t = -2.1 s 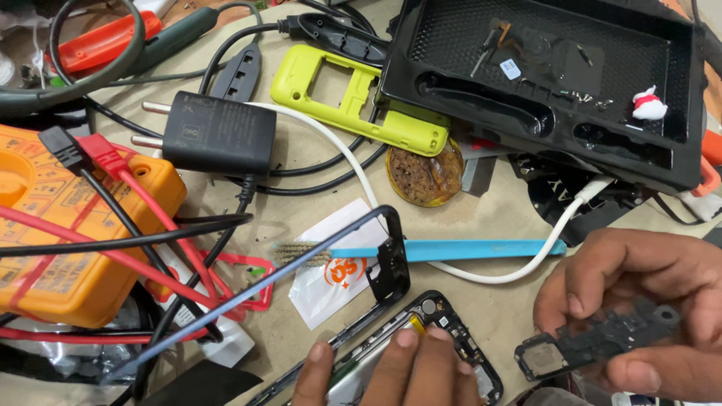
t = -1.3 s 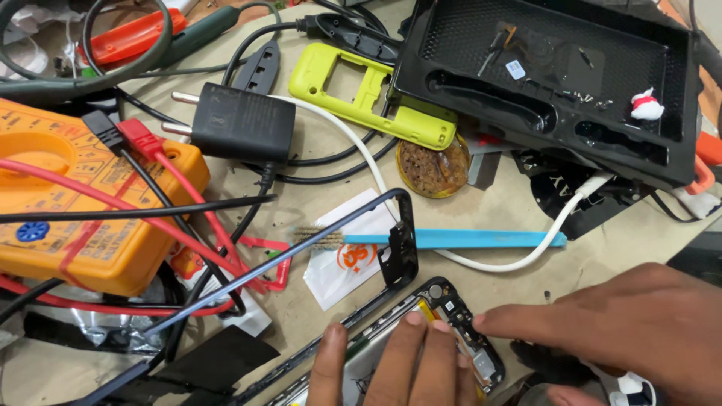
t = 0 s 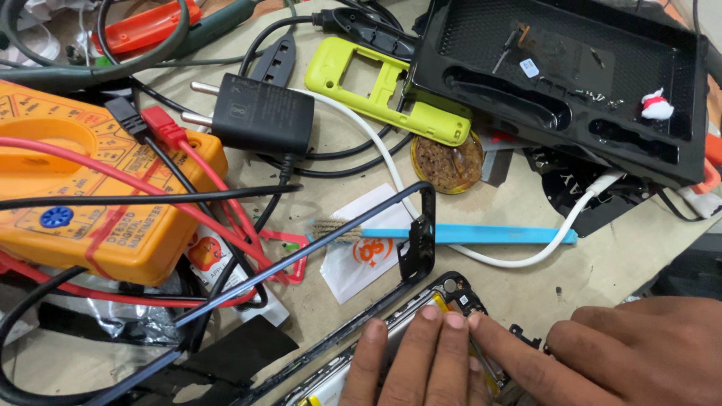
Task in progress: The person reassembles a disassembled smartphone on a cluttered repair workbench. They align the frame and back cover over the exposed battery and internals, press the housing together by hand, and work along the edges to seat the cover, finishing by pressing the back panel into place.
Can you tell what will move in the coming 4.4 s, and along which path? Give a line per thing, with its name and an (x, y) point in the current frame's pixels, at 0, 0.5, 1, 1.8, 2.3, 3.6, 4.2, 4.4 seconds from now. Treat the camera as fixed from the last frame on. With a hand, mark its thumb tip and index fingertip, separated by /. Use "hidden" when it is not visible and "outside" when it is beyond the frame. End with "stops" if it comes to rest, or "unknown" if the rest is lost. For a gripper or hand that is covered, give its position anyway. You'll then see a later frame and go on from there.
black plastic speaker module: (526, 338) (617, 344) (592, 342) (543, 341) (544, 306) (550, 298) (551, 301) (552, 304)
opened smartphone with exposed battery: (378, 367) (377, 367) (364, 365) (358, 360) (366, 361) (369, 361) stops
left hand: (473, 360)/(466, 355) (476, 338)/(466, 344) (468, 356)/(456, 353) (462, 343)/(451, 340) (466, 346)/(458, 343) (466, 341)/(466, 338) (462, 340)/(463, 341) (464, 342)/(464, 345)
right hand: (565, 396)/(500, 329) (601, 356)/(545, 291) (575, 357)/(520, 290) (526, 340)/(450, 268) (570, 322)/(519, 239) (576, 327)/(520, 222) (576, 326)/(518, 242) (576, 326)/(523, 248)

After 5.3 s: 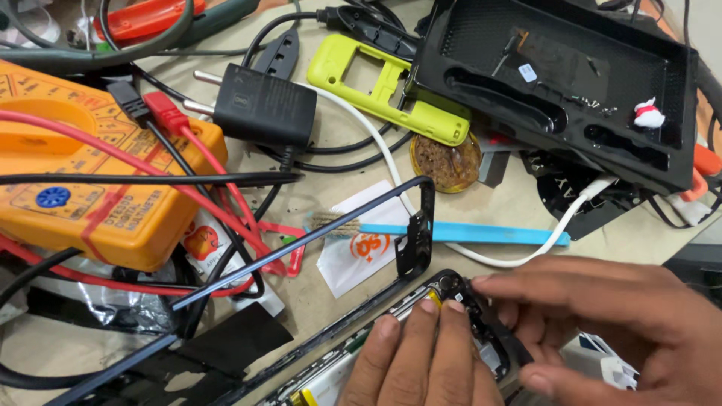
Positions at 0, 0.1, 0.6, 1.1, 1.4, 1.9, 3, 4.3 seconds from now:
black plastic speaker module: (496, 325) (489, 328) (489, 330) (477, 324) (476, 327) (471, 331) (462, 336) (481, 305)
opened smartphone with exposed battery: (367, 367) (366, 365) (368, 362) (368, 364) (364, 365) (355, 367) (349, 373) (367, 370)
left hand: (465, 334)/(461, 345) (469, 329)/(461, 343) (471, 355)/(453, 339) (476, 356)/(458, 350) (474, 335)/(466, 342) (468, 341)/(469, 344) (452, 347)/(445, 355) (472, 343)/(471, 338)
right hand: (531, 369)/(491, 283) (520, 371)/(483, 288) (520, 386)/(474, 295) (525, 382)/(477, 286) (522, 385)/(476, 300) (512, 387)/(464, 298) (513, 402)/(491, 335) (531, 352)/(518, 291)

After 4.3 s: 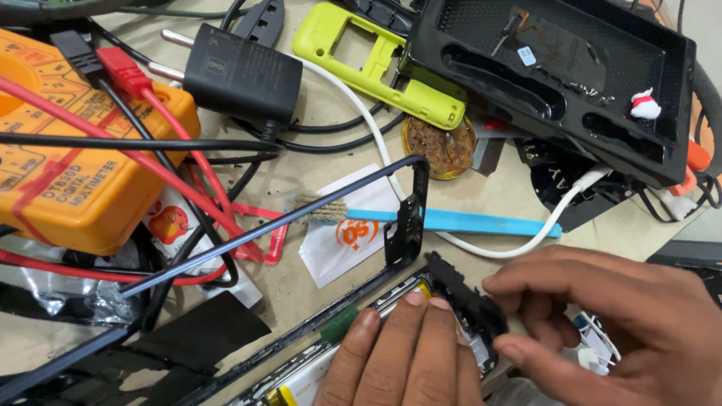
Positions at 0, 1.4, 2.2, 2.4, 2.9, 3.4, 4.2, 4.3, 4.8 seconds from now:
black plastic speaker module: (466, 298) (480, 313) (469, 318) (467, 315) (467, 311) (455, 305) (463, 308) (464, 306) (487, 317)
opened smartphone with exposed battery: (350, 363) (349, 358) (342, 359) (339, 359) (339, 359) (341, 355) (331, 359) (327, 358) (337, 355)
left hand: (456, 336)/(456, 331) (448, 322)/(450, 331) (451, 335)/(449, 334) (447, 336)/(446, 336) (448, 339)/(451, 332) (457, 333)/(452, 330) (457, 348)/(444, 332) (455, 348)/(442, 333) (445, 332)/(444, 324)
right hand: (514, 345)/(504, 284) (547, 377)/(533, 328) (499, 389)/(474, 321) (496, 387)/(471, 319) (499, 386)/(468, 322) (485, 368)/(468, 323) (497, 388)/(471, 361) (497, 385)/(473, 359) (492, 360)/(452, 273)

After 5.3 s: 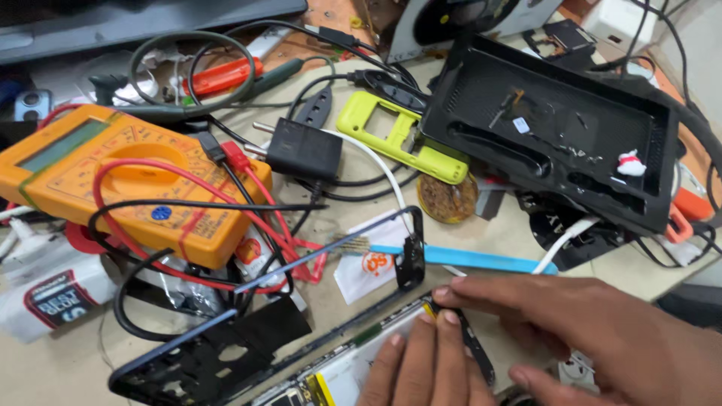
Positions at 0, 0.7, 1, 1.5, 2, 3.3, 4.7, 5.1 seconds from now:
blue-edged phone housing frame: (276, 310) (276, 310) (276, 310) (276, 310) (276, 310) (353, 331) (401, 355) (450, 347)
opened smartphone with exposed battery: (363, 372) (356, 373) (358, 375) (371, 373) (359, 344) (388, 390) stops
left hand: (464, 343)/(468, 346) (446, 352)/(441, 351) (452, 337)/(446, 344) (468, 296)/(458, 272) (427, 290)/(435, 253) (454, 302)/(435, 268) (319, 393)/(302, 335) outside
right hand: (517, 369)/(456, 282) (492, 394)/(470, 349) (499, 361)/(475, 336) (574, 395)/(552, 390) unknown

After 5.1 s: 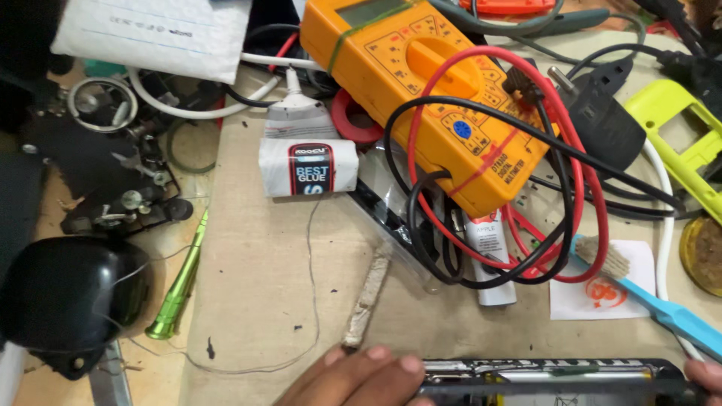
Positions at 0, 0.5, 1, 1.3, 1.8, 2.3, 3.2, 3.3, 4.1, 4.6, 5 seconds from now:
blue-edged phone housing frame: (530, 386) outside (459, 346) hidden hidden hidden hidden hidden hidden hidden hidden
left hand: (414, 405)/(408, 388) (306, 399)/(318, 368) outside/(312, 334) (452, 393)/(416, 331) (562, 393)/(502, 360) (568, 383)/(521, 371) (538, 326)/(517, 384) (538, 326)/(518, 381) (381, 226)/(373, 309) (483, 284)/(467, 304) (549, 320)/(521, 304)
right hand: (630, 374)/(639, 330) (557, 339)/(550, 306) (501, 313)/(490, 290) (574, 339)/(589, 324) (573, 350)/(593, 339) (566, 352)/(582, 334) (571, 363)/(586, 354) (574, 360)/(598, 349) (501, 312)/(497, 293) (551, 331)/(565, 316) (558, 325)/(572, 300)

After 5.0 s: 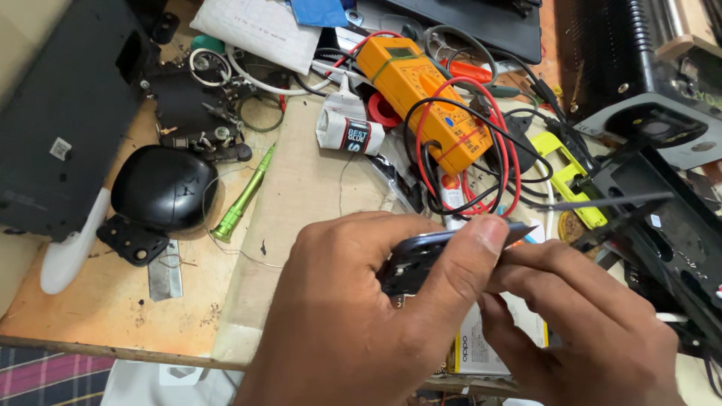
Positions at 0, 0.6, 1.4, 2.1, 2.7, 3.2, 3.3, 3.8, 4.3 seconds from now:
blue-edged phone housing frame: (525, 235) (534, 243) (547, 257) (547, 255) (551, 263) (552, 262) (550, 263) (551, 264) (540, 259)
left hand: (494, 228)/(472, 251) (516, 245)/(487, 251) (527, 256)/(467, 281) (523, 253)/(470, 289) (527, 269)/(479, 275) (527, 267)/(481, 291) (530, 266)/(479, 291) (522, 260)/(468, 301) (487, 248)/(452, 270)
right hand: (489, 302)/(499, 277) (495, 303)/(501, 274) (497, 314)/(507, 279) (493, 319)/(508, 294) (506, 315)/(509, 282) (504, 314)/(504, 283) (504, 316)/(503, 284) (491, 317)/(496, 285) (654, 389)/(638, 356)

